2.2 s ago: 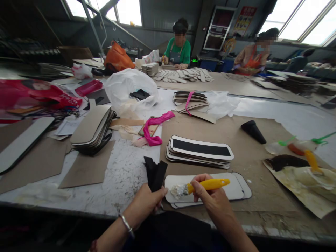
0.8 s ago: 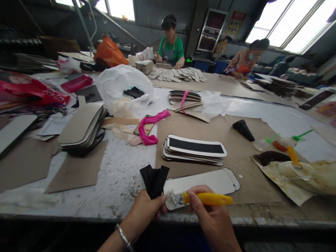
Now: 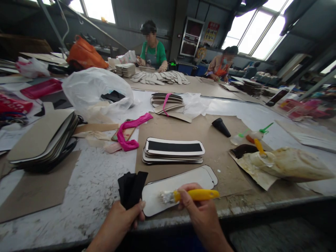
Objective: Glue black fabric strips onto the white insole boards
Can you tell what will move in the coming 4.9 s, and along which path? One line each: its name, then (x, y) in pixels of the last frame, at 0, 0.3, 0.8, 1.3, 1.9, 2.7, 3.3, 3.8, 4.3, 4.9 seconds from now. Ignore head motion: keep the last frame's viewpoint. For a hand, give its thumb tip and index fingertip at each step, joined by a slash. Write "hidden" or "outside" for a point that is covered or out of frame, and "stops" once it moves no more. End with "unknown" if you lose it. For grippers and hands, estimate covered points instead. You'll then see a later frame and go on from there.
yellow-handled glue brush: (190, 195) (212, 180) (242, 185) (172, 192) (153, 224) (175, 188) (165, 181) (163, 180) (175, 182) (204, 181)
bunch of black fabric strips: (132, 190) (132, 190) (129, 189) (132, 196) (114, 195) (121, 189) (125, 184) (124, 183) (125, 184) (126, 185)
black fabric strip: hidden hidden hidden hidden hidden (177, 209) (175, 194) stops
left hand: (148, 197)/(144, 216) (147, 199)/(145, 212) (145, 197)/(139, 207) (156, 210)/(151, 221) (135, 195)/(141, 200) (142, 197)/(138, 201) (139, 197)/(142, 203) (142, 196)/(142, 203) (143, 190)/(140, 202) (145, 192)/(139, 211)
right hand: (187, 189)/(184, 192) (204, 176)/(204, 178) (230, 178)/(227, 177) (155, 203)/(158, 206) (138, 243)/(142, 231) (167, 202)/(178, 204) (167, 189)/(170, 193) (166, 186)/(167, 192) (178, 187)/(178, 190) (204, 186)/(205, 188)

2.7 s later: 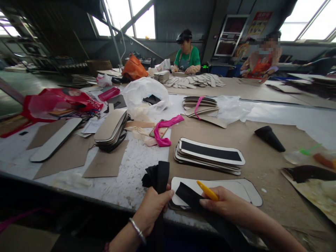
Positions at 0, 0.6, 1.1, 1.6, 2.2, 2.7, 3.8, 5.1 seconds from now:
yellow-handled glue brush: (208, 192) (196, 183) (194, 182) (206, 186) (242, 196) (239, 192) (267, 200) (259, 162)
bunch of black fabric strips: (159, 178) (161, 175) (161, 174) (161, 174) (162, 176) (163, 175) (156, 174) (164, 142)
white insole board: (211, 193) (211, 193) (211, 193) (206, 194) (207, 198) (205, 197) (212, 199) (214, 141)
black fabric strip: (210, 213) (207, 199) (208, 199) (205, 198) (206, 197) (204, 197) (212, 198) hidden
left hand: (176, 190)/(171, 192) (173, 189)/(174, 196) (175, 189)/(175, 195) (175, 185)/(172, 194) (177, 187)/(171, 202) (177, 187)/(170, 202) (170, 186)/(167, 194) (171, 136)/(182, 132)
right hand: (200, 203)/(211, 209) (198, 191)/(201, 196) (197, 188)/(197, 194) (210, 193)/(209, 196) (242, 202)/(242, 205) (239, 199)/(240, 201) (248, 198)/(241, 203) (261, 152)/(246, 145)

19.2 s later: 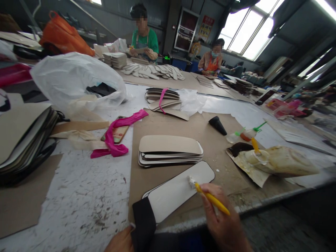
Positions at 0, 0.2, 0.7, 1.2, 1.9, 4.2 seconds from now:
yellow-handled glue brush: (208, 195) (190, 211) (230, 181) (186, 206) hidden (171, 187)
bunch of black fabric strips: (143, 223) (141, 221) (142, 221) (143, 227) (104, 221) (155, 229)
left hand: (134, 235)/(141, 234) (134, 240)/(141, 237) (136, 239)/(147, 232) (138, 244)/(149, 237) (127, 237)/(133, 238) (133, 245)/(148, 224)
right hand: (206, 198)/(202, 190) (191, 211)/(186, 204) (229, 181)/(225, 175) (186, 204)/(182, 200) unknown

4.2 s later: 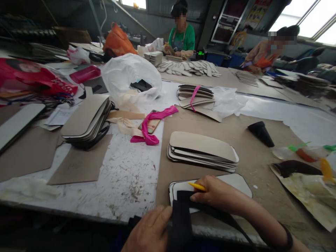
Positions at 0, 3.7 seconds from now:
yellow-handled glue brush: (198, 187) (281, 192)
black fabric strip: (213, 211) (215, 196)
right hand: (194, 199)/(200, 201) (256, 185)/(256, 193)

